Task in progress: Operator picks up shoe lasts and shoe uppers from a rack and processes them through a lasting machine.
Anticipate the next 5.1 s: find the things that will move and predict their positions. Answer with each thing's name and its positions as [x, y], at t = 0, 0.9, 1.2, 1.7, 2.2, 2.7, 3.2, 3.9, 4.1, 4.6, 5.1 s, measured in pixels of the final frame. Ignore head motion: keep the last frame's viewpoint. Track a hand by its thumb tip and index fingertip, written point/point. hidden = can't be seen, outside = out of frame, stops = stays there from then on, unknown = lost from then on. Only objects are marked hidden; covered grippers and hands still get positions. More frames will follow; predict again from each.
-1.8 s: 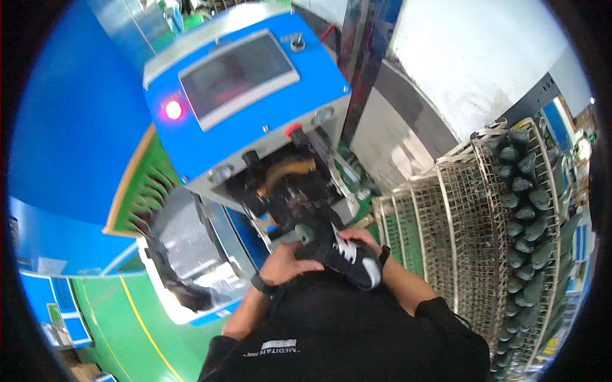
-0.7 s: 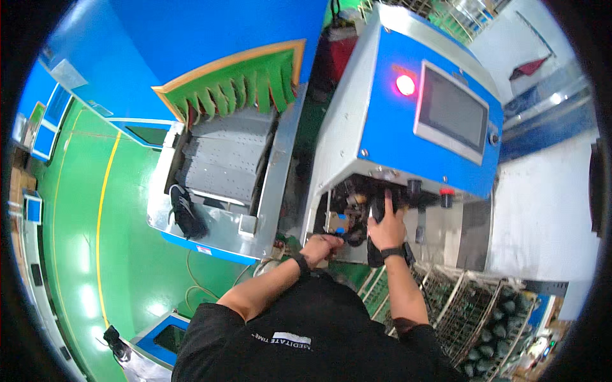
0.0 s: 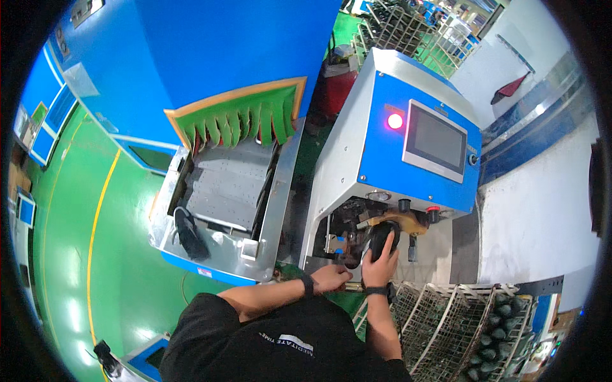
black sneaker with white trim: [382, 244] [351, 294] [327, 317] [333, 308] [373, 344] [347, 305] [197, 230] outside outside hidden hidden
black sneaker with white trim: [189, 234] [189, 234] [189, 234] hidden hidden hidden [177, 228] outside hidden hidden hidden
green shoe last: hidden [377, 264] [377, 264] [418, 326] outside hidden hidden hidden hidden hidden hidden
black sneaker with white trim: hidden hidden hidden hidden hidden hidden [242, 159] [242, 159] [242, 159] [242, 159] [256, 138]
left hand: [350, 278]/[345, 282] [349, 274]/[344, 286] [329, 300]/[321, 300] [330, 302]/[325, 295] [383, 337]/[378, 328] [333, 301]/[326, 292] [203, 255]/[196, 252] outside outside [239, 267]/[236, 262] [262, 166]/[247, 160]
right hand: [369, 252]/[392, 234] [350, 317]/[365, 300] [361, 302]/[374, 286] [381, 344]/[410, 330] outside outside [404, 287]/[403, 278] [310, 279]/[306, 273] [297, 282]/[292, 277] [360, 177]/[381, 149] [350, 199]/[368, 182]

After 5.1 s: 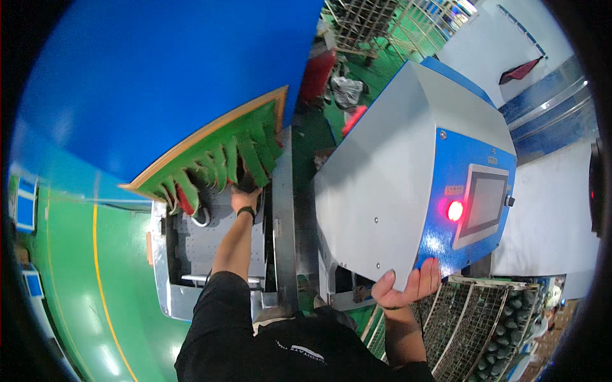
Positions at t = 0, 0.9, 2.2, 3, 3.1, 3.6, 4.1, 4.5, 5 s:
black sneaker with white trim: [246, 181] [414, 356] [405, 287] [403, 321] [398, 338] [356, 353] [384, 364] [405, 362] [406, 354]
green shoe last: hidden hidden hidden [413, 313] [413, 313] [402, 319] [449, 364] outside outside
left hand: [256, 193]/[236, 187] [360, 311]/[345, 304] [343, 317]/[338, 315] [389, 303]/[382, 306] [377, 306]/[384, 325] [342, 353]/[338, 345] [379, 368]/[378, 356] [409, 365]/[411, 354] [417, 363]/[416, 354]
right hand: [389, 276]/[414, 270] [375, 327]/[414, 292] [387, 273]/[404, 250] [382, 319]/[408, 307] [384, 341]/[401, 328] [391, 318]/[393, 300] [421, 371]/[433, 361] outside outside

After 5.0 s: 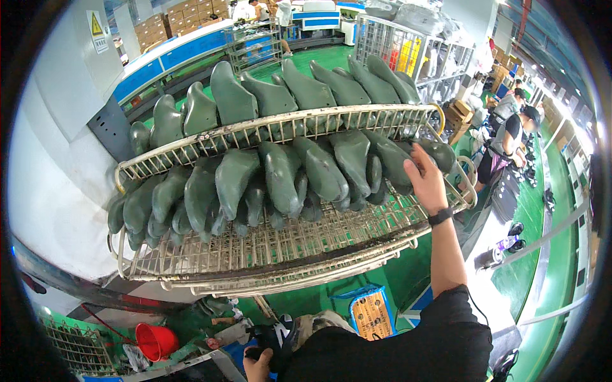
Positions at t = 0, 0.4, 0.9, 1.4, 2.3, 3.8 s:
black sneaker with white trim: [274, 342] [274, 345] outside outside outside outside
left hand: [272, 348]/[263, 344] [271, 352]/[264, 347] outside outside outside outside
right hand: [405, 167]/[412, 148] [358, 179]/[356, 153] [347, 182]/[340, 161] outside unknown

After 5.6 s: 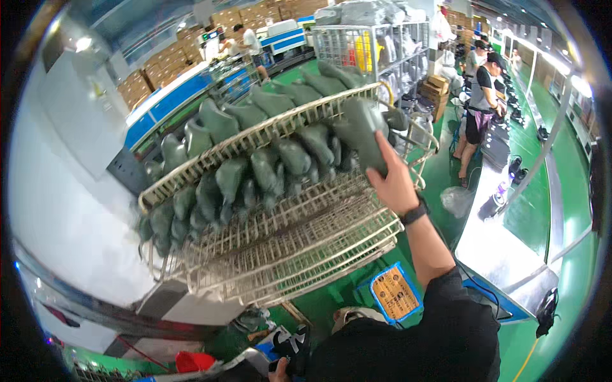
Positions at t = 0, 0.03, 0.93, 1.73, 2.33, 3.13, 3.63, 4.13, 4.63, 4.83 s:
black sneaker with white trim: outside outside outside [473, 365] hidden hidden hidden hidden hidden hidden
black sneaker with white trim: [292, 349] [293, 345] outside [458, 370] hidden hidden hidden hidden hidden hidden
black sneaker with white trim: outside outside outside outside outside outside outside outside [257, 367] [240, 379]
left hand: [281, 349]/[284, 348] [282, 344]/[285, 343] outside [465, 351]/[471, 348] [449, 344]/[451, 343] outside outside outside outside outside
right hand: [367, 173]/[373, 137] [376, 158]/[383, 123] [267, 233]/[259, 218] outside outside outside outside outside [251, 370]/[237, 364] outside

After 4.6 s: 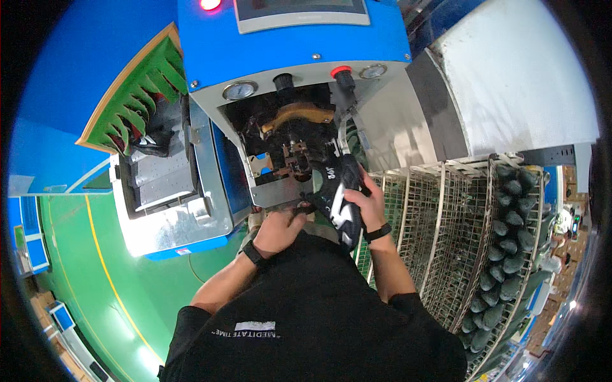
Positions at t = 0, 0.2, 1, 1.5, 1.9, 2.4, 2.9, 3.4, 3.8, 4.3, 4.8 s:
black sneaker with white trim: [341, 199] [335, 168] [312, 141] [303, 233] [270, 232] [357, 282] [374, 300] [257, 244] [148, 218] stops
green shoe last: hidden hidden hidden [308, 167] [303, 181] outside outside hidden hidden hidden hidden
black sneaker with white trim: [153, 144] [153, 144] [153, 144] [153, 144] [153, 144] [153, 144] [153, 144] [153, 144] [153, 144] [160, 143] [175, 155]
left hand: [299, 218]/[293, 222] [281, 210]/[282, 211] [262, 196]/[263, 197] [290, 211]/[297, 230] [267, 208]/[269, 206] [365, 265]/[362, 259] [383, 283]/[381, 276] [241, 223]/[240, 217] [163, 237]/[159, 237] [155, 152]/[152, 136] [181, 165]/[181, 160]
right hand: [344, 193]/[351, 167] [325, 164]/[338, 129] [302, 145]/[315, 115] [297, 255]/[312, 221] [291, 204]/[316, 173] outside outside [442, 291]/[451, 281] [226, 160]/[216, 128] [214, 101]/[218, 94] [195, 159]/[193, 120]

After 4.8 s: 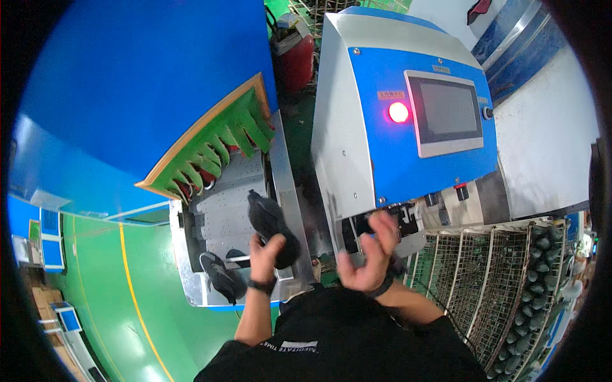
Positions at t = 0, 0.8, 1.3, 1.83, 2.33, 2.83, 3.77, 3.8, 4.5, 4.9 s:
black sneaker with white trim: [220, 276] [220, 276] [220, 276] [220, 276] [220, 276] [220, 276] [220, 276] [220, 276] [220, 276] [203, 294]
black sneaker with white trim: [272, 229] [430, 291] [436, 276] [404, 241] [401, 226] [407, 298] [396, 291] [399, 289] [284, 299] [219, 282]
green shoe last: hidden [400, 265] [412, 252] [409, 248] [406, 244] [403, 241] [563, 246] [562, 244] hidden hidden
left hand: [280, 240]/[272, 231] [407, 294]/[401, 289] [407, 299]/[402, 303] [373, 257]/[372, 264] [357, 262]/[360, 265] [386, 270]/[394, 287] [387, 276]/[376, 276] [391, 276]/[380, 276] [277, 319]/[270, 313] [240, 295]/[231, 295]
right hand: [339, 255]/[366, 233] [425, 272]/[410, 277] [433, 264]/[419, 253] [393, 235]/[400, 203] [394, 221]/[408, 196] [396, 311]/[404, 288] [556, 258]/[560, 247] [558, 253]/[562, 245] [463, 260]/[456, 257] [412, 257]/[405, 252]

